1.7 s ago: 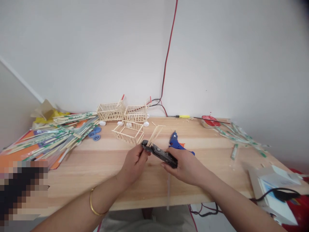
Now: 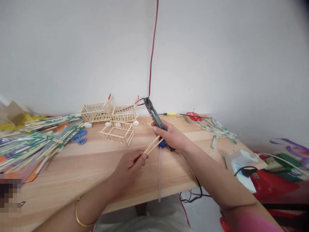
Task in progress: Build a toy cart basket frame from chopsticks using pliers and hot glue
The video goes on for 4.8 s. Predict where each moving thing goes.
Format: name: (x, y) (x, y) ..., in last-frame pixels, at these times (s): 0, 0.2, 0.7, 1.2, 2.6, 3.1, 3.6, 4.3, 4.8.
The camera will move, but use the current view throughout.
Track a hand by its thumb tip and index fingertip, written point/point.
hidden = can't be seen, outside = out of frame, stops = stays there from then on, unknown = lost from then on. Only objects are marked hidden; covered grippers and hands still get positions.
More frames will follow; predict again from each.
black cutting pliers: (157, 121) (155, 124) (160, 122) (164, 123) (167, 124) (151, 161) (184, 133) (181, 133) (181, 133)
pair of wooden chopsticks: (147, 152) (149, 152) (146, 147) (146, 148) (148, 149) (112, 128) (125, 136) (109, 145) (107, 145)
single wooden chopstick: (149, 153) (150, 153) (147, 148) (148, 149) (149, 151) (113, 129) (127, 137) (112, 148) (114, 149)
left hand: (146, 155)/(144, 166) (148, 156)/(147, 166) (146, 152)/(146, 160) (146, 152)/(146, 160) (148, 155)/(148, 162) (114, 132)/(116, 135) (127, 140)/(127, 145) (118, 140)/(118, 145) (115, 143)/(115, 152)
right hand: (153, 128)/(152, 127) (152, 129)/(150, 133) (157, 128)/(156, 130) (153, 139)/(156, 131) (157, 132)/(158, 132) (157, 179)/(155, 155) (178, 137)/(187, 134) (134, 118)/(131, 121) (128, 120)/(130, 121)

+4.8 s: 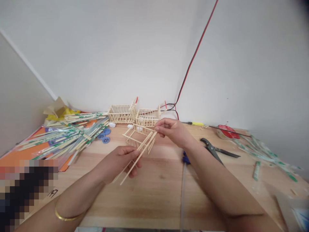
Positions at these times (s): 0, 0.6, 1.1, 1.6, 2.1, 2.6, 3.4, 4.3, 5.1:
pair of wooden chopsticks: (134, 155) (90, 163) stops
single wooden chopstick: (138, 159) (135, 148) (139, 146) (140, 145) (140, 146) (140, 145) (140, 145) (138, 148) (140, 150)
left hand: (140, 152)/(139, 161) (123, 148)/(123, 145) (140, 147)/(142, 141) (141, 146)/(143, 140) (142, 146)/(144, 140) (142, 146)/(146, 141) (142, 146)/(146, 142) (143, 146)/(145, 144) (144, 147)/(143, 148)

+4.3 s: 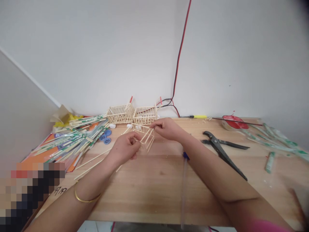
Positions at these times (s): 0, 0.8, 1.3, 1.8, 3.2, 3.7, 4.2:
black cutting pliers: (220, 148) (220, 148) (220, 148) (220, 148) hidden (193, 158) (169, 164)
single wooden chopstick: (135, 147) (137, 149) (138, 149) (139, 150) (144, 164) (145, 154) (148, 160)
left hand: (140, 145)/(142, 142) (141, 145)/(140, 146) (141, 144)/(140, 147) (142, 144)/(141, 147) (150, 157)/(146, 162) (149, 152)/(146, 155) (151, 165)/(147, 162)

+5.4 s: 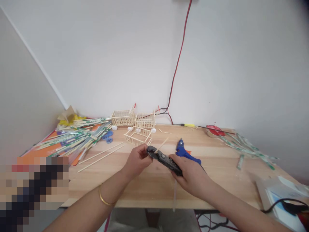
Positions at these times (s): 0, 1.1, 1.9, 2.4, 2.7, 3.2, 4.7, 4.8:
black cutting pliers: (166, 161) (170, 180) (168, 178) (168, 176) (191, 150) (203, 146) (209, 149) (209, 149)
single wooden chopstick: (154, 153) (150, 190) (149, 187) (144, 193) (149, 174) (153, 172) (167, 164) (167, 166)
left hand: (155, 158)/(151, 157) (156, 182)/(167, 155) (156, 181)/(166, 155) (158, 181)/(167, 156) (160, 166)/(163, 151) (167, 159)/(165, 153) (166, 150)/(165, 151) (167, 150)/(166, 152)
right hand: (174, 170)/(168, 162) (175, 193)/(181, 195) (173, 190)/(179, 193) (173, 192)/(179, 190) (192, 163)/(192, 160) (194, 147)/(201, 136) (165, 156)/(166, 158) (165, 159)/(165, 161)

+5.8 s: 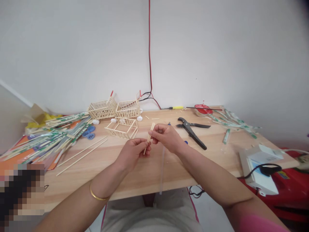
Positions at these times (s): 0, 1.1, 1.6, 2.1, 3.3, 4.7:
black cutting pliers: (191, 131) (191, 131) (189, 129) (166, 146) (155, 150) (156, 148)
single wooden chopstick: (149, 139) (142, 130) (143, 133) (146, 133) (149, 137) (149, 139)
left hand: (152, 143)/(151, 146) (143, 135)/(143, 140) (144, 137)/(143, 142) (143, 139)/(142, 145) (145, 141)/(147, 146) (150, 142)/(147, 147)
right hand: (149, 132)/(154, 136) (173, 131)/(176, 117) (193, 137)/(196, 129) (175, 159)/(166, 139) (166, 158)/(161, 143) (161, 156)/(165, 157)

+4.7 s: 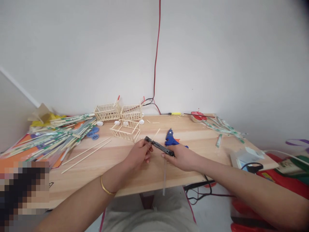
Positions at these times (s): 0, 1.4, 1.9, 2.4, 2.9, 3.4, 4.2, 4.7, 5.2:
black cutting pliers: (160, 147) (158, 150) (188, 131) (189, 128) stops
short cut chopstick piece: hidden (162, 121) (162, 121) (162, 121) (162, 121) (159, 121) (153, 120) (132, 122) (133, 122)
left hand: (153, 142)/(150, 147) (151, 146)/(150, 149) (150, 140)/(150, 143) (152, 142)/(149, 137) (143, 141)/(145, 141) (150, 141)/(150, 151) (145, 147)/(144, 150) (128, 130)/(127, 134) (128, 129)/(128, 133)
right hand: (163, 155)/(166, 157) (157, 159)/(166, 162) (186, 134)/(195, 136) (156, 141)/(151, 138) (161, 119)/(159, 120) (165, 117)/(165, 117) (158, 122)/(154, 125) (137, 118)/(135, 119) (138, 121)/(136, 122)

